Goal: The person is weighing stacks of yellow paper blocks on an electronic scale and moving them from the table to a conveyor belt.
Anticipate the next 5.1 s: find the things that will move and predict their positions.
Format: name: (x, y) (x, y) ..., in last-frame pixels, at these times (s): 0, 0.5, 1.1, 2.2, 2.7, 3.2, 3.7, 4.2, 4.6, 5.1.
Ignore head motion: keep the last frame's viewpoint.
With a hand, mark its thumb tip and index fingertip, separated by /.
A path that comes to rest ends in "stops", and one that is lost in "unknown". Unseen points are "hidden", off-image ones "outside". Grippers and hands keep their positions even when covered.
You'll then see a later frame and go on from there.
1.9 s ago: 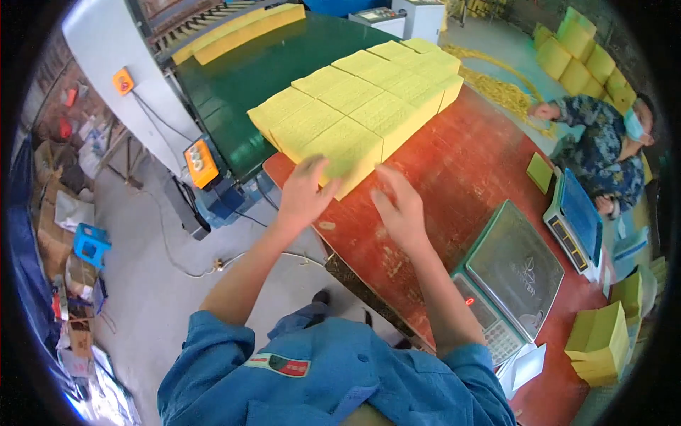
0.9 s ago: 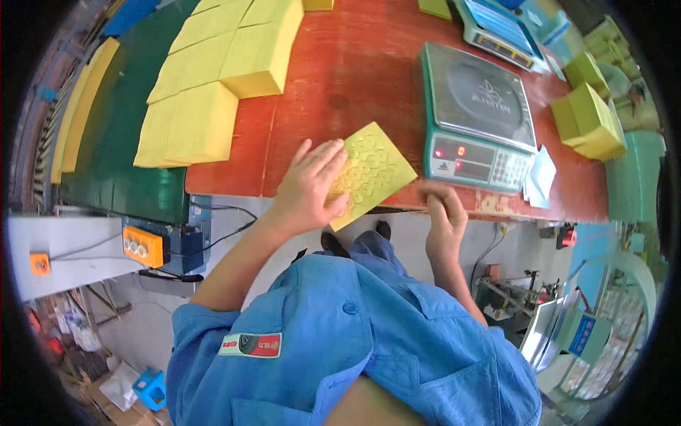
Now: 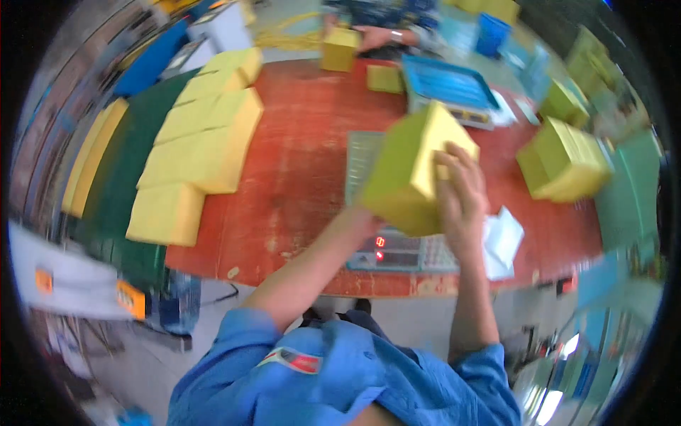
yellow paper stack: (417, 168) (419, 174) (423, 171) (423, 171) (423, 171) (423, 171) (423, 171) (423, 171) (415, 201) (428, 172)
yellow paper stack: (221, 158) (221, 158) (226, 147) (249, 255) (261, 280) (454, 134) (440, 130) (439, 132) (444, 133) (446, 116)
left hand: (392, 169)/(409, 163) (348, 197)/(379, 204) (240, 166)/(208, 148) (230, 272)/(240, 263) (226, 289)/(244, 277) (425, 103)/(440, 113) (419, 87)/(431, 110) (415, 92)/(423, 108) (390, 117)/(416, 126) (396, 121)/(411, 127)
right hand: (441, 187)/(438, 160) (432, 183)/(430, 161) (212, 139)/(210, 128) (257, 255)/(273, 229) (301, 280)/(302, 268) (496, 162)/(478, 151) (479, 151)/(465, 143) (476, 157)/(464, 148) (481, 166)/(467, 151) (481, 159)/(460, 143)

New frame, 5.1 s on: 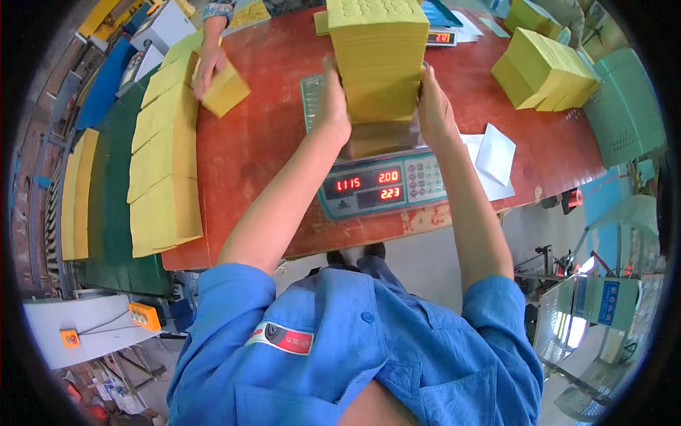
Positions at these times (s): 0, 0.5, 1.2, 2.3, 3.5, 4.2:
yellow paper stack: (380, 98) (379, 97) (379, 97) (396, 118) (495, 101) (494, 91)
yellow paper stack: (378, 34) (377, 57) (377, 57) (381, 44) (483, 69) (492, 49)
left hand: (324, 56)/(348, 58) (228, 182)/(269, 155) (230, 173)/(280, 156) (350, 96)/(351, 89) (468, 44)/(461, 56) (491, 45)/(486, 52)
right hand: (432, 68)/(405, 59) (497, 175)/(460, 157) (477, 221)/(449, 204) (439, 94)/(421, 82) (495, 123)/(479, 122) (513, 117)/(500, 113)

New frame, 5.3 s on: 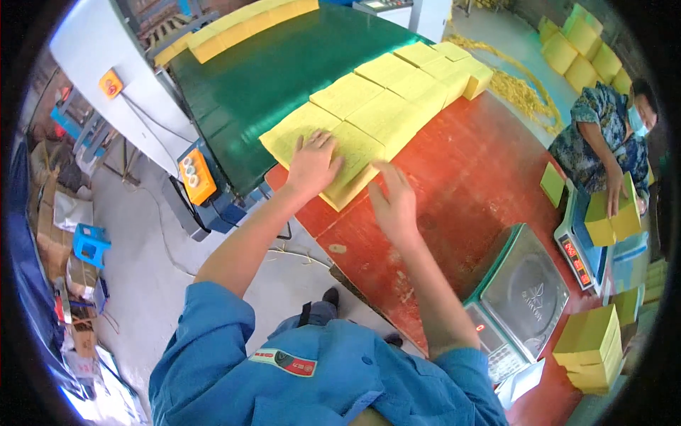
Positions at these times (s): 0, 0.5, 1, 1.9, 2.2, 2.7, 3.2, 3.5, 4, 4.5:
yellow paper stack: (349, 163) (358, 209) (388, 305) (538, 279) (544, 285) (542, 290) stops
yellow paper stack: (387, 120) (387, 120) (387, 120) (387, 120) (387, 120) (390, 124) (408, 160) (414, 226) (373, 277) (358, 283)
left hand: (338, 159)/(331, 141) (350, 214)/(359, 183) (378, 323)/(400, 290) (508, 287)/(527, 296) (411, 212)/(435, 220) (383, 139)/(368, 113) (394, 189)/(390, 154) (364, 220)/(397, 205) (324, 272)/(337, 265) (326, 263)/(345, 260)
right hand: (377, 185)/(377, 167) (381, 212)/(389, 196) (371, 334)/(368, 315) (553, 299)/(560, 286) (522, 268)/(533, 247) (381, 103)/(380, 93) (404, 132)/(405, 134) (436, 207)/(440, 201) (399, 284)/(406, 278) (391, 308)/(393, 299)

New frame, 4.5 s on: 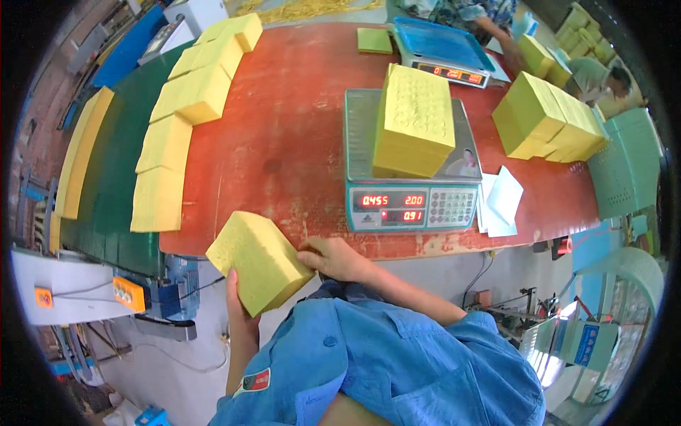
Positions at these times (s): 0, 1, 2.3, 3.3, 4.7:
yellow paper stack: (414, 121) (414, 121) (406, 153) (414, 124) (414, 124)
yellow paper stack: (260, 262) (420, 75) (426, 82) (420, 74) (420, 74)
left hand: (231, 269)/(247, 254) (397, 35)/(407, 52) (363, 78)/(383, 82) (304, 177)/(331, 165) (422, 69)/(425, 53)
right hand: (300, 256)/(301, 247) (465, 88)/(447, 86) (459, 115)/(442, 107) (489, 228)/(468, 205) (479, 167)/(461, 165)

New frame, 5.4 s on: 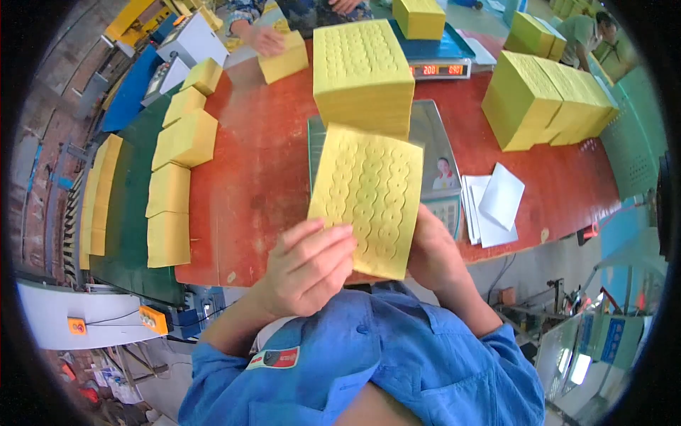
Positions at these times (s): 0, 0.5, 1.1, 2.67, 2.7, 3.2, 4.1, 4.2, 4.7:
yellow paper stack: (367, 124) (367, 124) (367, 124) (451, 183) (460, 187) (570, 193) (592, 197) (600, 192) (613, 170)
yellow paper stack: (362, 72) (362, 72) (362, 72) (429, 148) (442, 151) (573, 162) (602, 166) (610, 161) (624, 147)
thin bunch of yellow paper sheets: (367, 200) (272, 251) (278, 250) stops
left hand: (340, 263)/(341, 255) (259, 269)/(264, 262) (253, 244)/(244, 231) (392, 113)/(402, 123) (406, 116)/(415, 125) (573, 158)/(565, 158) (586, 184)/(606, 178) (593, 181)/(614, 174) (614, 159)/(630, 154)
right hand: (414, 224)/(373, 193) (290, 274)/(287, 255) (332, 270)/(324, 256) (450, 198)/(434, 198) (461, 200)/(445, 199) (573, 201)/(564, 197) (558, 203)/(570, 187) (569, 197)/(579, 183) (595, 168)/(606, 160)

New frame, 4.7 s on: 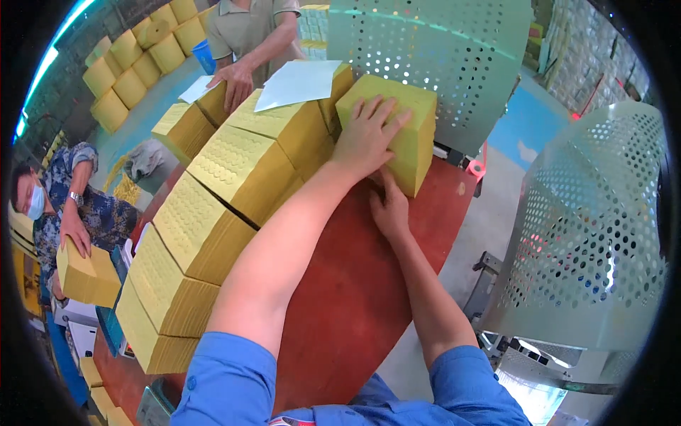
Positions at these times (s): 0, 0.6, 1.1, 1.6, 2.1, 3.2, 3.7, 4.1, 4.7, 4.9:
yellow paper stack: (402, 168) (376, 164) stops
thin bunch of yellow paper sheets: outside outside outside outside outside outside outside (273, 418) hidden hidden
left hand: (390, 152)/(410, 111) (385, 235)/(385, 182) outside outside outside outside/(253, 420) (259, 413)/(256, 405) outside/(266, 424) outside unknown
right hand: (376, 194)/(382, 163) (358, 268)/(366, 243) outside outside outside outside outside/(305, 419) (305, 410)/(295, 398) unknown

